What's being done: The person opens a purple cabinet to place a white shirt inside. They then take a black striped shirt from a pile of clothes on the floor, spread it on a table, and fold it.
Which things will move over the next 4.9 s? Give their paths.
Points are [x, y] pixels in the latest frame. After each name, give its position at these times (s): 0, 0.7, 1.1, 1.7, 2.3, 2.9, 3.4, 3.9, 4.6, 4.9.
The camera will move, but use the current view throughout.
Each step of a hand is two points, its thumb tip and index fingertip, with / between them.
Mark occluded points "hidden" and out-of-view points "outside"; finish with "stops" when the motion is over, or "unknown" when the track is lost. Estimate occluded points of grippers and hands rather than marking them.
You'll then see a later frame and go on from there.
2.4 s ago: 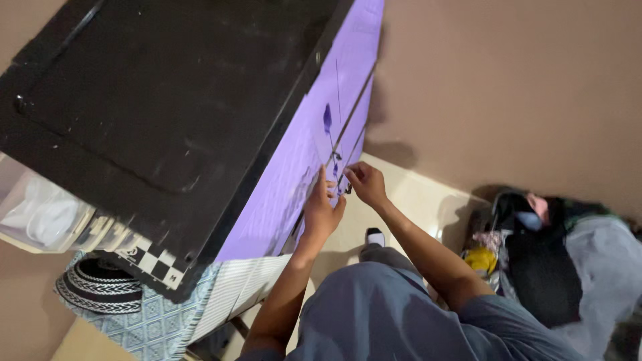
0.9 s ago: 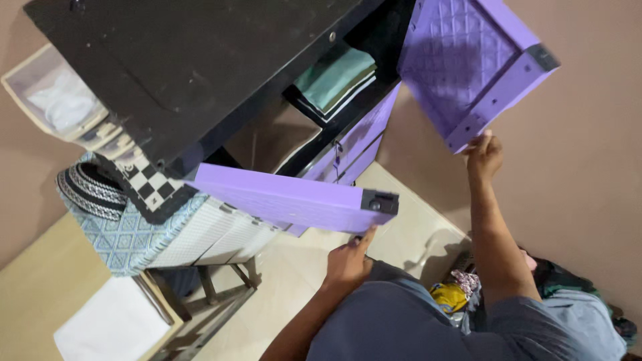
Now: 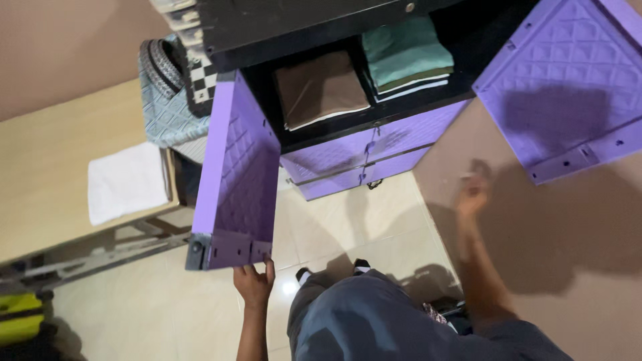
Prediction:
purple cabinet door (left-hinged): [241, 180] [195, 153] [178, 112] [174, 84] [185, 102] stops
folded white shirt: [127, 183] [127, 183] [127, 183] [127, 183] [147, 161] [153, 188] [221, 238] [333, 228] [367, 134] [360, 113]
left hand: [266, 255]/[244, 245] [187, 267]/[163, 255] [125, 252]/[99, 240] [96, 182]/[70, 172] [125, 167]/[117, 166] [119, 192]/[118, 173] [189, 233]/[197, 206] [296, 222]/[302, 190] [334, 144]/[331, 114] [325, 124]/[317, 96]
right hand: [483, 174]/[478, 171] [205, 235]/[206, 208] [163, 179]/[174, 152] [150, 139]/[163, 111] [167, 157]/[187, 153] [191, 191]/[206, 190] [260, 254]/[269, 247] [373, 249]/[383, 241] [408, 150]/[414, 144] [394, 117]/[398, 109]

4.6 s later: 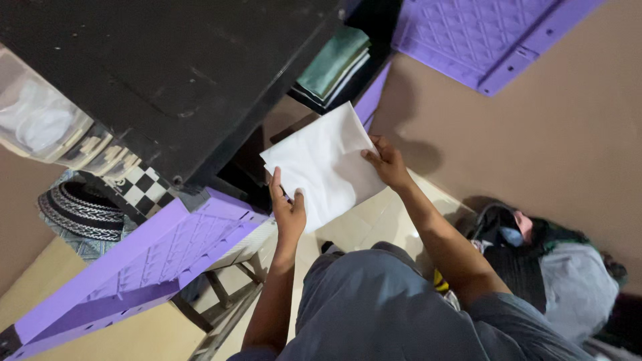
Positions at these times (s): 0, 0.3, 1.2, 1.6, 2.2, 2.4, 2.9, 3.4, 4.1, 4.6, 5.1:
purple cabinet door (left-hinged): [135, 266] [135, 266] [135, 266] [135, 266] [135, 266] [135, 266] [135, 266] [135, 266] [170, 295] [257, 301] [343, 208]
purple cabinet door (right-hinged): [481, 35] [481, 35] [481, 35] [481, 35] [481, 35] [481, 35] [481, 35] [481, 35] outside [432, 22] [424, 30]
folded white shirt: [323, 165] [301, 150] [272, 146] [270, 142] [267, 142] [266, 145] [269, 135] stops
left hand: [299, 192]/[277, 169] [277, 179]/[252, 161] [242, 157]/[232, 159] [238, 155]/[224, 154] [245, 172]/[230, 163] [247, 176]/[231, 170] [274, 187]/[253, 191] [126, 344]/[113, 345] outside outside [397, 247]/[328, 263]
right hand: [363, 152]/[363, 142] [329, 130]/[327, 120] [276, 115]/[275, 102] [273, 112]/[273, 96] [290, 118]/[287, 109] [295, 124]/[296, 114] [310, 129]/[310, 118] [507, 93]/[505, 101] [548, 36]/[556, 18] [510, 58]/[516, 57] [462, 82]/[504, 36]

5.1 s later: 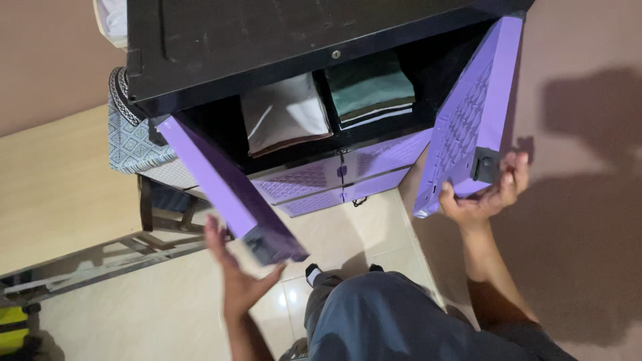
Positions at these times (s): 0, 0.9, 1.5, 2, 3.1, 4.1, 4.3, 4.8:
purple cabinet door (left-hinged): [231, 193] [249, 140] [248, 138] [253, 151] [257, 127] stops
purple cabinet door (right-hinged): [471, 120] [431, 98] [431, 95] [425, 108] hidden hidden hidden hidden
left hand: [284, 265]/[212, 227] [349, 127]/[346, 100] [343, 114]/[338, 88] [330, 176]/[324, 151] [164, 299]/[125, 302] outside outside outside
right hand: [446, 184]/[503, 171] [360, 122]/[369, 94] [345, 107]/[356, 82] [328, 157]/[336, 133] [172, 233]/[155, 217] outside outside outside

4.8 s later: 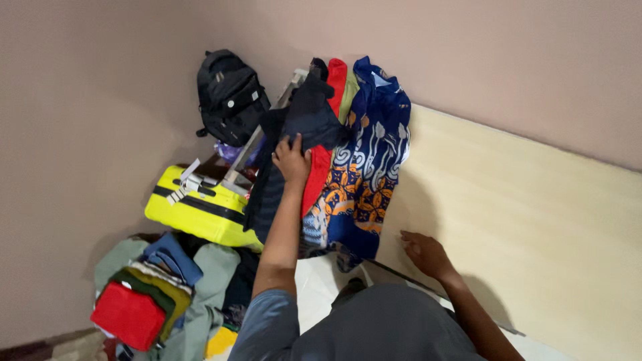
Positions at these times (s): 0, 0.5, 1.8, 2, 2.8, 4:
black striped shirt: [293, 145] [315, 170] outside outside [584, 203] [528, 223]
left hand: [308, 152]/[298, 136] [423, 232]/[425, 227] [476, 176]/[486, 170] [495, 123]/[509, 115] [443, 207]/[453, 202] [487, 257]/[483, 223]
right hand: [408, 246]/[403, 232] [405, 212]/[428, 188] outside outside outside outside

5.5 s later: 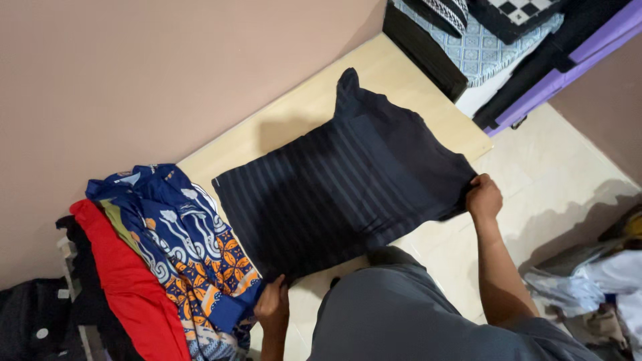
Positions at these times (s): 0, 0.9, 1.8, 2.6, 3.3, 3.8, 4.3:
black striped shirt: [336, 191] [348, 210] [325, 148] [321, 172] [321, 172] [321, 172] [322, 178]
left hand: [283, 284]/[281, 277] [154, 220]/[148, 217] [308, 205]/[278, 197] [332, 214]/[314, 197] [299, 235]/[269, 225] [327, 220]/[301, 201] [296, 238]/[267, 225]
right hand: [480, 184]/[475, 181] [536, 59]/[536, 40] [401, 126]/[411, 107] [331, 208]/[323, 186] [385, 160]/[391, 137] [393, 157]/[399, 134] [433, 143]/[442, 136]

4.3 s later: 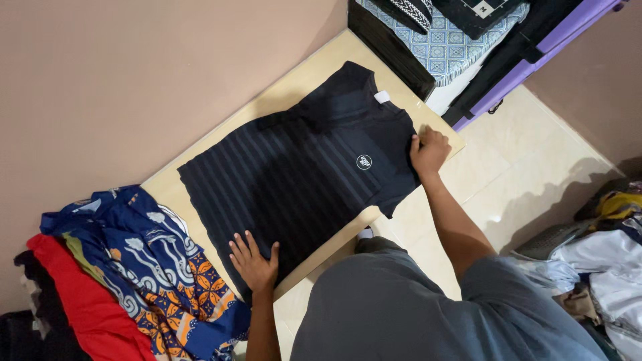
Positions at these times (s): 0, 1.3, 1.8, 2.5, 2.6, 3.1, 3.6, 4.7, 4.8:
black striped shirt: [299, 180] [299, 182] [301, 179] [303, 173] [303, 175] [307, 175] [311, 172] stops
left hand: [276, 243]/[246, 232] [274, 246]/[246, 234] [367, 181]/[355, 159] [403, 152]/[406, 124] [404, 152]/[406, 122] [339, 181]/[322, 158] [296, 225]/[266, 215] [270, 180]/[240, 171] [271, 180]/[241, 172]
right hand: [412, 137]/[421, 130] [420, 149]/[423, 151] [418, 152]/[421, 153] [423, 154]/[427, 156] [423, 154]/[427, 156] [384, 148]/[389, 125] [360, 105]/[362, 103] [322, 123]/[319, 100] [327, 115]/[325, 92]

